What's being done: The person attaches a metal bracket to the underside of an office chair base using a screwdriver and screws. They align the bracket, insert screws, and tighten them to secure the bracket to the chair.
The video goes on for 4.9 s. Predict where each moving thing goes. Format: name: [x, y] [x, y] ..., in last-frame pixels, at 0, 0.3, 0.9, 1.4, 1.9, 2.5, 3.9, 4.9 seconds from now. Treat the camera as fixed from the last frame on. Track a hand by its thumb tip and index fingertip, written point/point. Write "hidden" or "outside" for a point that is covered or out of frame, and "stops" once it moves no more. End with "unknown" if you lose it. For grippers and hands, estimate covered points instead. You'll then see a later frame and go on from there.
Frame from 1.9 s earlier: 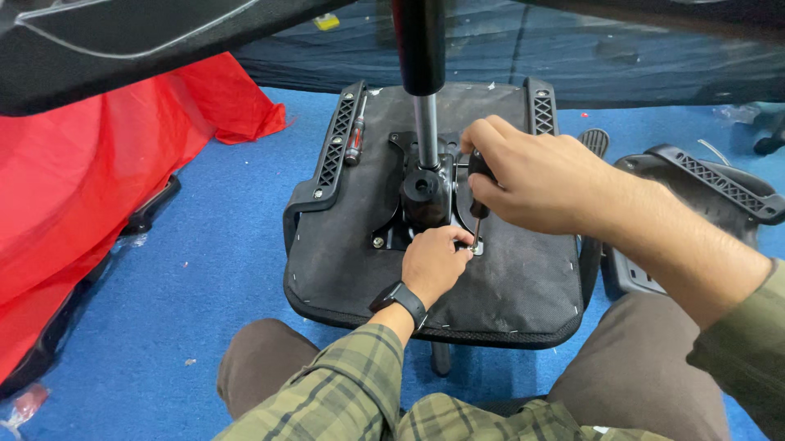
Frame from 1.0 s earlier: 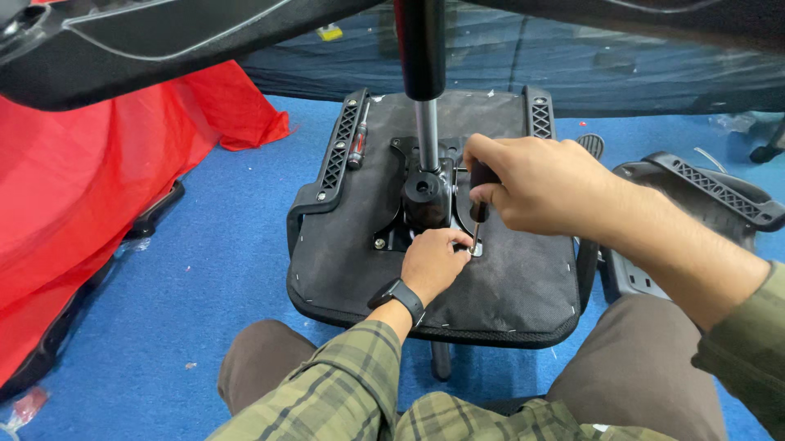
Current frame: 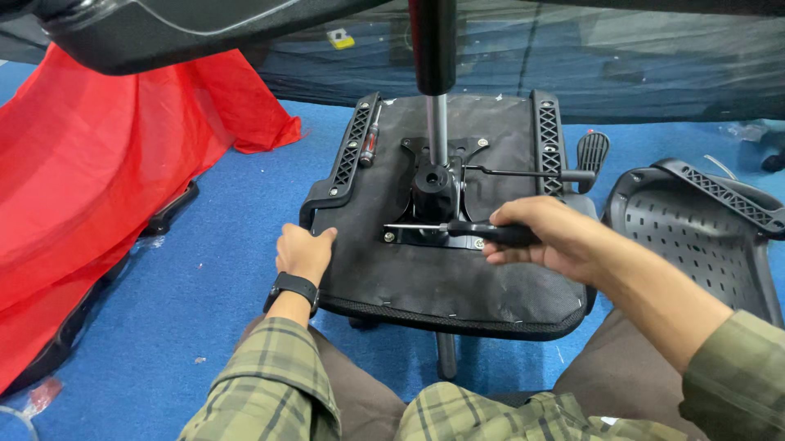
black-handled screwdriver: [472, 229] [464, 238] [482, 228] [486, 227] [489, 231] [501, 213] [473, 208] [465, 205]
black office chair: [439, 201] [442, 204] [458, 204] [485, 214] [506, 243] [447, 200] [440, 193] [440, 193]
left hand: [335, 230]/[306, 237] [332, 245]/[306, 257] [369, 275]/[345, 293] [346, 92]/[378, 142] [653, 18]/[640, 165] [439, 240]/[434, 242] [451, 250]/[449, 246] [452, 252]/[454, 239]
right hand: [497, 210]/[492, 226] [485, 226]/[472, 242] [496, 218]/[493, 232] [499, 221]/[501, 231] [497, 224]/[502, 236] [512, 209]/[518, 185] [489, 211]/[469, 199] [465, 218]/[460, 182]

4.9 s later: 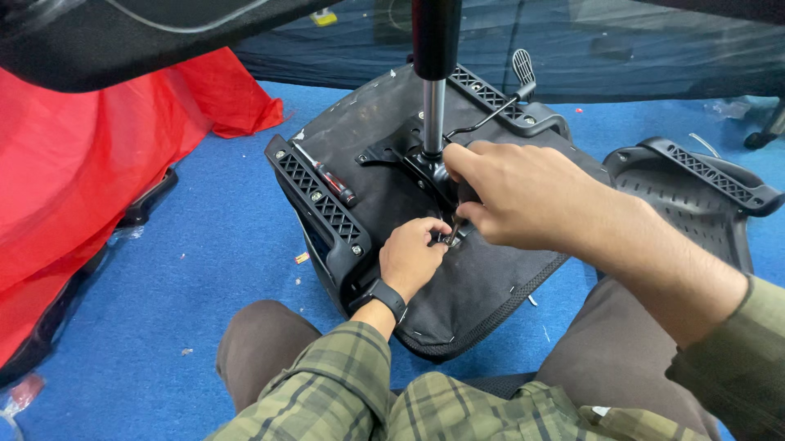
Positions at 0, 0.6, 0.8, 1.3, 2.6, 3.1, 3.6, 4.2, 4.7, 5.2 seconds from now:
black-handled screwdriver: [465, 200] [458, 192] [457, 198] [454, 202] [460, 196] [470, 198] [472, 199] [467, 200] [484, 186] [484, 194]
left hand: [447, 246]/[448, 232] [455, 246]/[447, 238] [453, 244]/[445, 235] [452, 242]/[442, 233] [469, 257]/[435, 233] [470, 256]/[435, 233] [470, 256]/[435, 232] [470, 257]/[435, 234] [456, 257]/[432, 232] [446, 242]/[431, 235]
right hand: [465, 213]/[459, 175] [448, 194]/[467, 160] [448, 193]/[470, 165] [434, 200]/[468, 173] [457, 186]/[461, 160] [453, 181]/[488, 162] [451, 173]/[483, 156] [456, 184]/[474, 165] [492, 168]/[496, 141] [492, 195]/[485, 165]

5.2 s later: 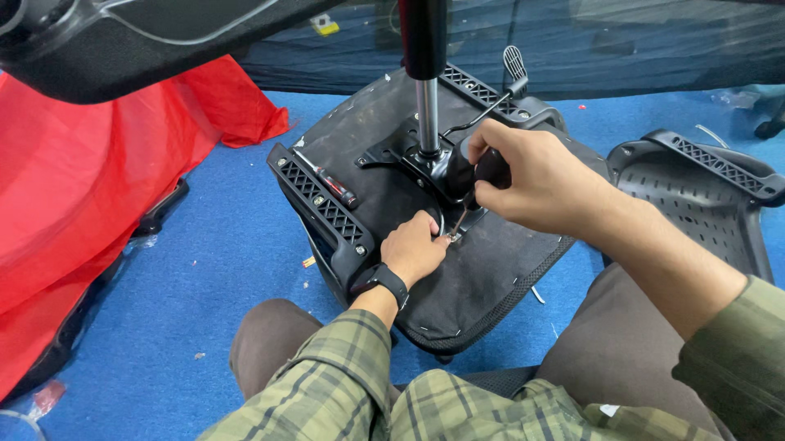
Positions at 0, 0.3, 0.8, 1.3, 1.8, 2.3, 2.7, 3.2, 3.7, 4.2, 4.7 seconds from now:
black-handled screwdriver: [478, 189] [473, 189] [474, 189] [463, 197] [454, 197] [457, 196] [464, 185] [472, 182] [468, 189] [450, 191] [452, 190]
right hand: [485, 188]/[478, 160] [479, 188]/[472, 158] [479, 185]/[475, 157] [451, 181]/[471, 163] [445, 179]/[462, 166] [446, 170]/[457, 158] [455, 177]/[471, 149] [468, 169]/[472, 145] [457, 178]/[473, 153] [432, 178]/[460, 155] [436, 168]/[465, 150]

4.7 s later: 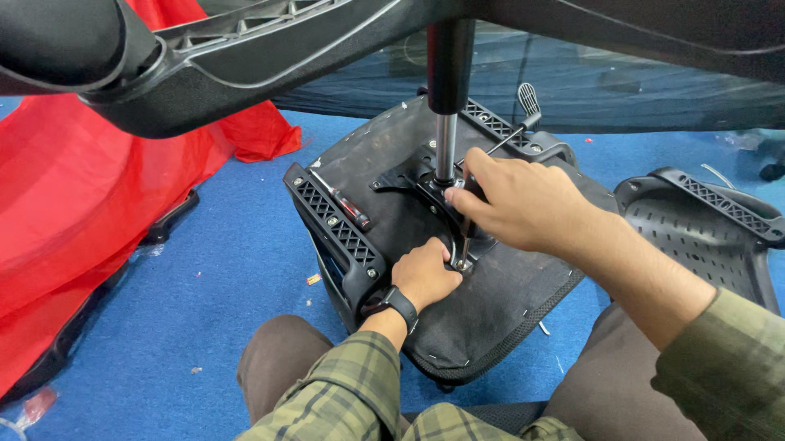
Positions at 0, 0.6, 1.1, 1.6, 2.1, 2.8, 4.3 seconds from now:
right hand: [455, 197]/[482, 181] [463, 196]/[463, 178] [464, 204]/[464, 187] [456, 212]/[457, 192] [471, 207]/[487, 186] [464, 200]/[467, 178] [455, 203]/[460, 189]

